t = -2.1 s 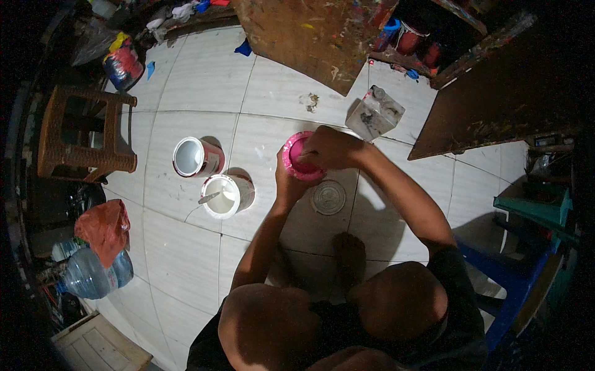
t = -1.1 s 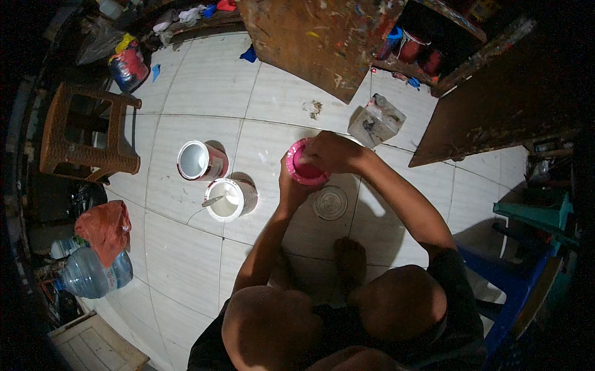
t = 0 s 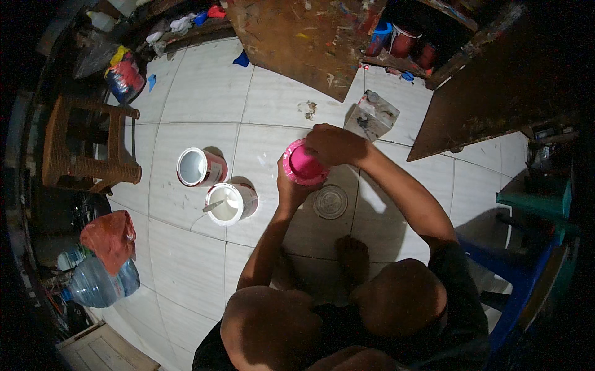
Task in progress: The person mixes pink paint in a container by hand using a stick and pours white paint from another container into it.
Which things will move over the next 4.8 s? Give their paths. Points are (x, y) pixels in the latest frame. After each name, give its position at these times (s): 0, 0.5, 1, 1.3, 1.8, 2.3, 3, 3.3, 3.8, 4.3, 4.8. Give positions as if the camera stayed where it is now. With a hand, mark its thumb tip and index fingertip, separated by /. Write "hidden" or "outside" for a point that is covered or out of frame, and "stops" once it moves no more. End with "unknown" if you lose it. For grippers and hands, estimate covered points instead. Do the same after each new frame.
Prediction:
small can of pink paint: (305, 162) (305, 163) (304, 164) (303, 163) (304, 163) (304, 162) (303, 163) (304, 163) (306, 163) (314, 166) (315, 169)
pink-coated stirring spoon: (310, 153) (310, 150) hidden hidden hidden (310, 159) (311, 155) (312, 154) (321, 148) (325, 159) (329, 152)
right hand: (307, 159)/(314, 156) (307, 158)/(315, 154) (310, 160)/(315, 155) (309, 157)/(314, 155) (307, 164)/(313, 159) (308, 162)/(315, 158) (311, 161)/(315, 155) (312, 159)/(316, 155) (324, 155)/(318, 151) (324, 163)/(326, 165) (321, 158)/(325, 157)

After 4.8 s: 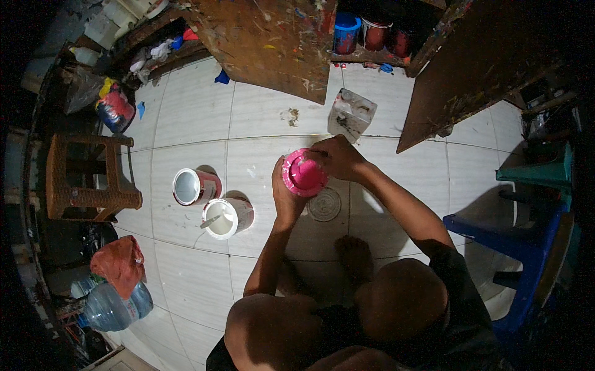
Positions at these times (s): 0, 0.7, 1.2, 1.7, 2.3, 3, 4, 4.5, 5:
pink-coated stirring spoon: (315, 155) (318, 157) (320, 153) (315, 166) (317, 163) (313, 166) (314, 151) (317, 157) (313, 169)

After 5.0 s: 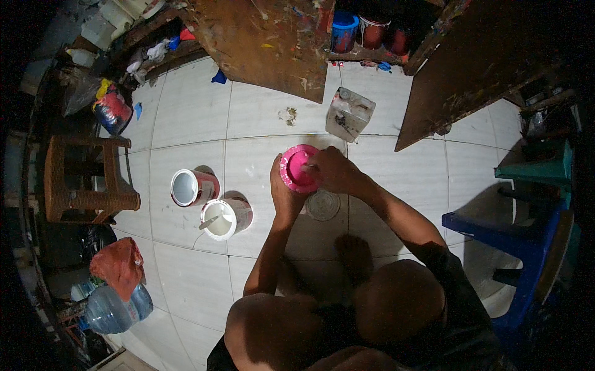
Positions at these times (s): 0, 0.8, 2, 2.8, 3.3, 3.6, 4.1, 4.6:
small can of pink paint: (302, 169) (299, 168) (291, 170) (295, 171) (295, 171) (295, 169) (295, 169) (290, 168)
pink-coated stirring spoon: (310, 168) (310, 152) (304, 149) (311, 155) (312, 155) (311, 155) (313, 154) (302, 153)
left hand: (317, 181)/(286, 154) (314, 184)/(279, 155) (305, 185)/(278, 154) (301, 194)/(288, 150) (302, 193)/(288, 149) (302, 194)/(288, 149) (302, 192)/(289, 148) (297, 212)/(269, 187)
right hand: (306, 157)/(314, 158) (308, 152)/(317, 159) (312, 131)/(316, 143) (327, 134)/(328, 149) (330, 130)/(330, 145) (327, 130)/(328, 145) (330, 129)/(330, 142) (299, 152)/(304, 150)

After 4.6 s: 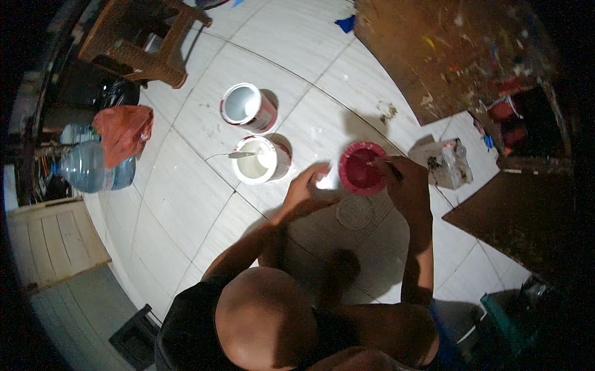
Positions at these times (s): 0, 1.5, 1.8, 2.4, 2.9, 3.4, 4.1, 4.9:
small can of pink paint: (363, 169) (372, 193) stops
red can of white paint: (260, 160) (342, 158) (354, 163) (363, 155) (375, 147) (368, 140) (347, 128) (346, 128)
white-coated metal spoon: (244, 155) (244, 155) (355, 152) (370, 147) (368, 146) (367, 144) (388, 168) (367, 135)
left hand: (329, 202)/(321, 160) (343, 176)/(326, 115) (350, 177)/(344, 120) (354, 170)/(365, 122) (354, 157)/(384, 132) (344, 143)/(380, 131) (334, 138)/(363, 116) (329, 140)/(362, 115)
right hand: (382, 162)/(385, 162) (343, 209)/(336, 192) (364, 197)/(367, 182) (393, 194)/(401, 180) (390, 190)/(395, 176) (395, 167)/(386, 164) (424, 213)/(421, 203) (387, 173)/(385, 155)

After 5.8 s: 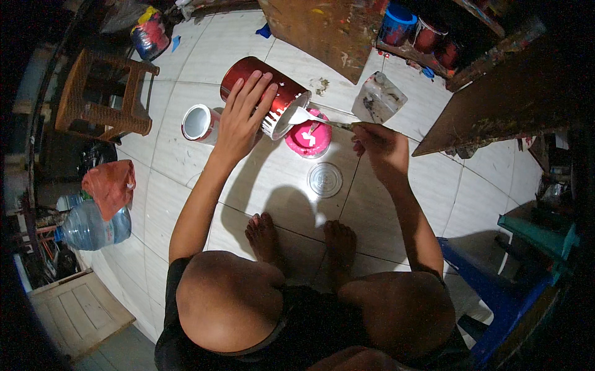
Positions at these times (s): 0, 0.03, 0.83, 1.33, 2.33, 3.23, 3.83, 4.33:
white-coated metal spoon: (324, 122) (325, 122) (328, 120) (297, 109) (328, 122) (302, 104) (316, 108) (323, 111)
right hand: (357, 130)/(352, 128) (360, 132)/(356, 129) (359, 130)/(356, 124) (311, 115)/(309, 111) (364, 133)/(360, 128) (312, 121)/(309, 106) (329, 113)/(328, 111) (345, 122)/(338, 115)

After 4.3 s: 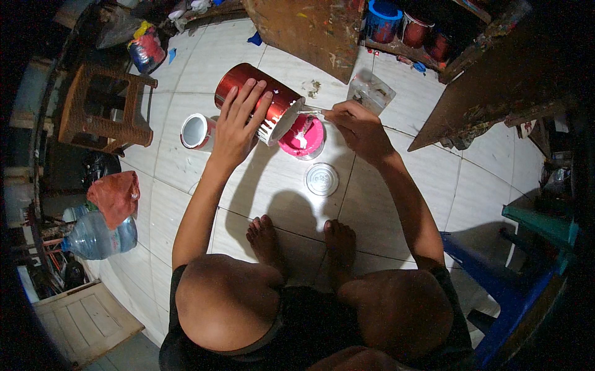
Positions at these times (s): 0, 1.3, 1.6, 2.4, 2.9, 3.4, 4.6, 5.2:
red can of white paint: (259, 103) (256, 106) (247, 111) (242, 114) (245, 110) (247, 131) (222, 171) (222, 171)
white-coated metal spoon: (311, 112) (316, 130) (321, 130) (313, 136) (317, 134) (276, 115) (207, 164) (207, 164)
left hand: (253, 118)/(268, 91) (258, 119)/(273, 94) (250, 121)/(260, 89) (251, 140)/(233, 89) (253, 136)/(236, 86) (246, 153)/(259, 111) (298, 197)/(269, 173) (318, 157)/(295, 123)
right hand: (334, 122)/(326, 115) (350, 148)/(346, 140) (355, 152)/(351, 145) (345, 159)/(340, 150) (348, 154)/(343, 146) (275, 116)/(272, 105) (312, 126)/(315, 125) (311, 126)/(316, 125)

